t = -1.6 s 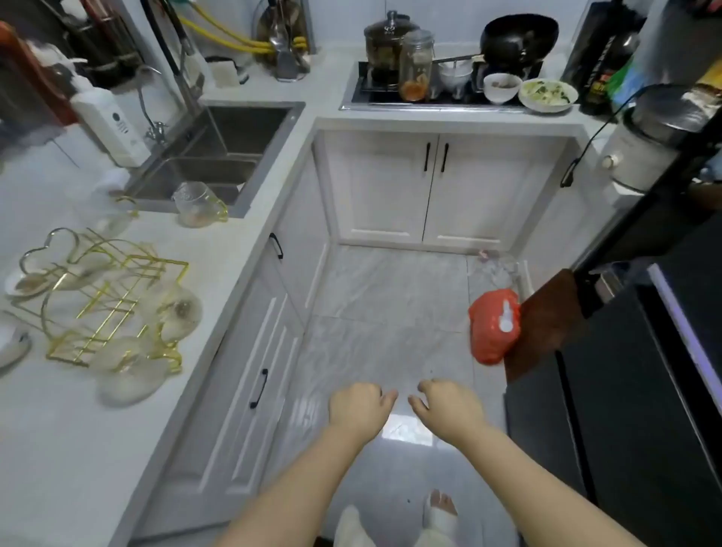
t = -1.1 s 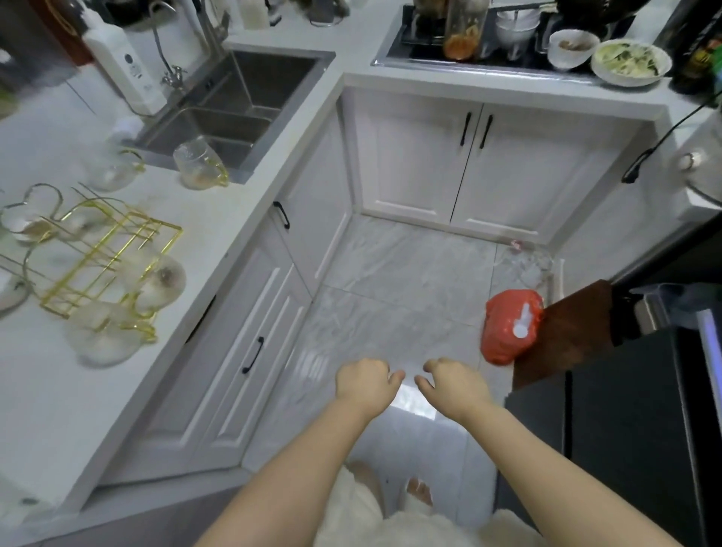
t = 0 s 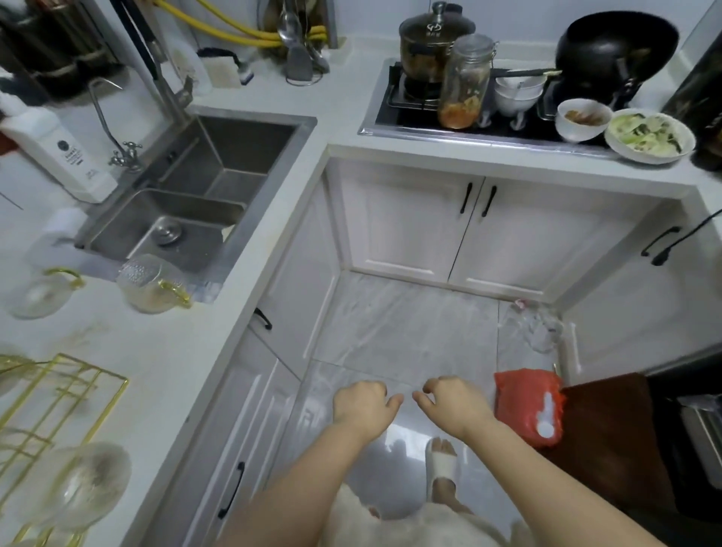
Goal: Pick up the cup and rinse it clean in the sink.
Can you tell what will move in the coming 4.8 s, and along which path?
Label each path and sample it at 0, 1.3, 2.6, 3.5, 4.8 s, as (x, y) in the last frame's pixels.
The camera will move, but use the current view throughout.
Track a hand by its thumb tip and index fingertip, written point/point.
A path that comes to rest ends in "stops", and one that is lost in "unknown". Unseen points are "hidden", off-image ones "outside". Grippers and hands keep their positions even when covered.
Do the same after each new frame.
left hand: (399, 390)/(379, 392) (377, 244)/(365, 257) (332, 182)/(330, 204) (253, 161)/(252, 179) (165, 255)/(113, 284)
right hand: (415, 387)/(428, 391) (395, 233)/(402, 238) (340, 173)/(349, 180) (256, 152)/(255, 158) (166, 265)/(118, 266)

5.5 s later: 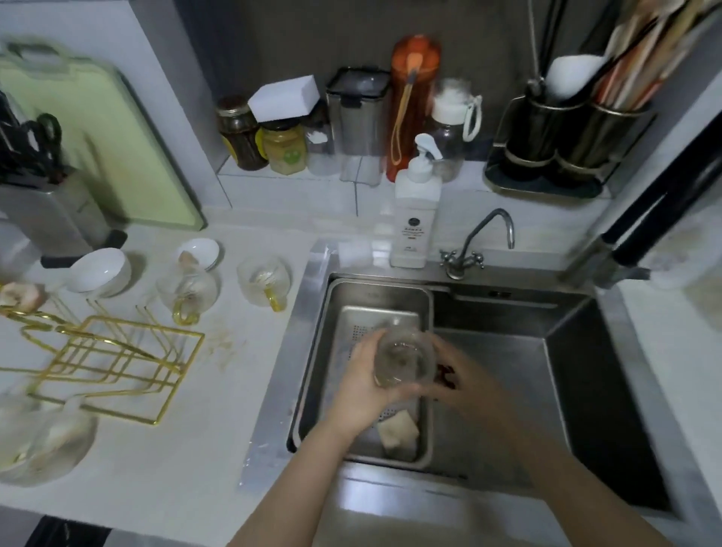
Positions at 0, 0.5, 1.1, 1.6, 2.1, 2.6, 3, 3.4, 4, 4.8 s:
textured glass cup with gold handle: (404, 359) (566, 344) (576, 313) (575, 316) (556, 330) (557, 340) (551, 340) (557, 337) (570, 343) (562, 363)
left hand: (427, 388)/(400, 329) (600, 375)/(576, 321) (618, 337)/(564, 280) (597, 343)/(574, 285) (584, 354)/(573, 305) (580, 368)/(569, 311) (568, 369)/(541, 315) (584, 355)/(553, 300) (556, 355)/(546, 309) (560, 324)/(543, 345)
right hand: (408, 393)/(409, 339) (616, 333)/(620, 311) (646, 275)/(636, 279) (650, 272)/(633, 284) (567, 378)/(583, 323) (549, 380)/(569, 324) (549, 370)/(573, 321) (564, 360)/(574, 316) (575, 366)/(584, 314) (567, 331)/(559, 341)

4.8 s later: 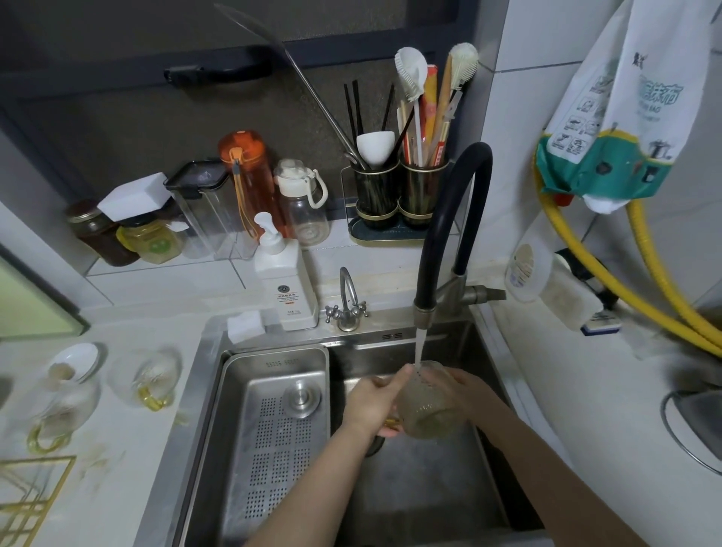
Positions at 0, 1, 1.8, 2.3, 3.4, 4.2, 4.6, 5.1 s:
textured glass cup with gold handle: (429, 400) (402, 394) (430, 367) (407, 375) (421, 384) (424, 371) (417, 366) (431, 356)
left hand: (412, 365)/(407, 387) (393, 361)/(384, 357) (409, 387)/(400, 356) (389, 386)/(381, 362) (405, 364)/(396, 359) (404, 341)/(403, 341) (386, 358)/(382, 364) (405, 361)/(397, 366)
right hand: (423, 369)/(422, 379) (397, 358)/(405, 382) (421, 401)/(435, 346) (406, 404)/(410, 353) (416, 378)/(422, 366) (432, 353)/(421, 358) (420, 372)/(414, 336) (469, 323)/(487, 298)

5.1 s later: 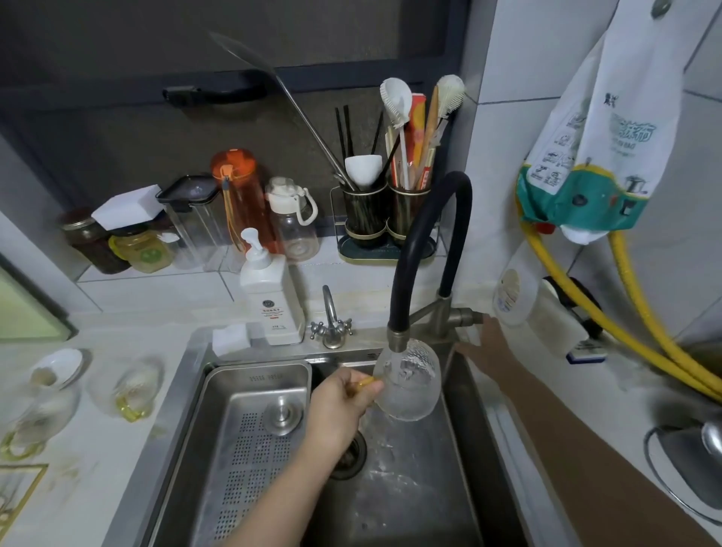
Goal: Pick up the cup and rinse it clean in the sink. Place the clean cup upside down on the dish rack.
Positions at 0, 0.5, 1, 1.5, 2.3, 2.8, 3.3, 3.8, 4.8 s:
textured glass cup with gold handle: (406, 380) (403, 391) (396, 411) (376, 430) (349, 436) (221, 501) outside outside outside
left hand: (381, 383)/(371, 388) (374, 387)/(367, 396) (379, 412)/(378, 378) (350, 426)/(358, 401) (317, 453)/(318, 412) outside/(164, 492) outside outside outside
right hand: (452, 346)/(472, 321) (441, 353)/(443, 329) (392, 422)/(401, 378) (360, 453)/(390, 402) (336, 466)/(365, 417) outside/(229, 486) outside outside outside

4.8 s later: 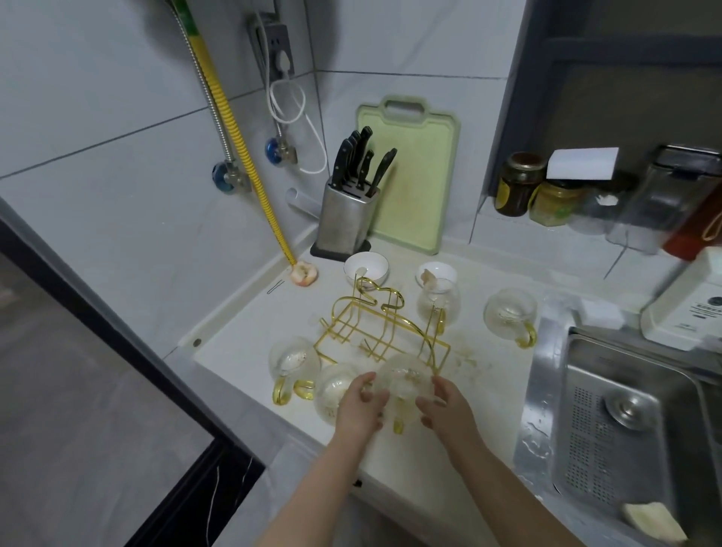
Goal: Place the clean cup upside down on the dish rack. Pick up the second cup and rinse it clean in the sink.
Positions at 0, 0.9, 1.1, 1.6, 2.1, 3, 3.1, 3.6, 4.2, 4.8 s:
textured glass cup with gold handle: (335, 391) (340, 389) (344, 388) (345, 391) (340, 395) outside outside outside outside outside
left hand: (384, 389)/(376, 374) (333, 399)/(317, 365) (341, 409)/(326, 372) (335, 408)/(323, 367) (328, 426)/(308, 376) outside outside outside outside outside
right hand: (419, 399)/(429, 377) (324, 436)/(344, 393) (330, 434)/(349, 387) (339, 419)/(355, 384) (323, 430)/(355, 386) outside outside outside outside outside

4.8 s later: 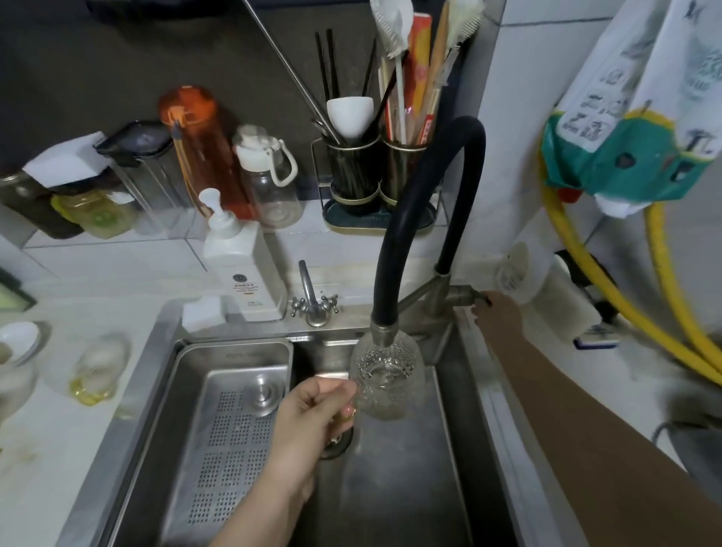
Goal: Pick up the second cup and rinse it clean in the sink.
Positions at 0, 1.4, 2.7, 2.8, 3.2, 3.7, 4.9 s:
textured glass cup with gold handle: (387, 373) (378, 380) (363, 376) (374, 371) (367, 379) (338, 379) (341, 377)
left hand: (353, 385)/(353, 391) (341, 392)/(343, 395) (328, 383)/(327, 385) (341, 382)/(340, 385) (337, 390)/(335, 388) (328, 395)/(324, 398) (311, 411)/(316, 419)
right hand: (477, 299)/(471, 301) (377, 417)/(394, 353) (358, 408)/(380, 352) (372, 395)/(384, 351) (362, 404)/(381, 358) (374, 417)/(376, 390) (372, 392)/(377, 371)

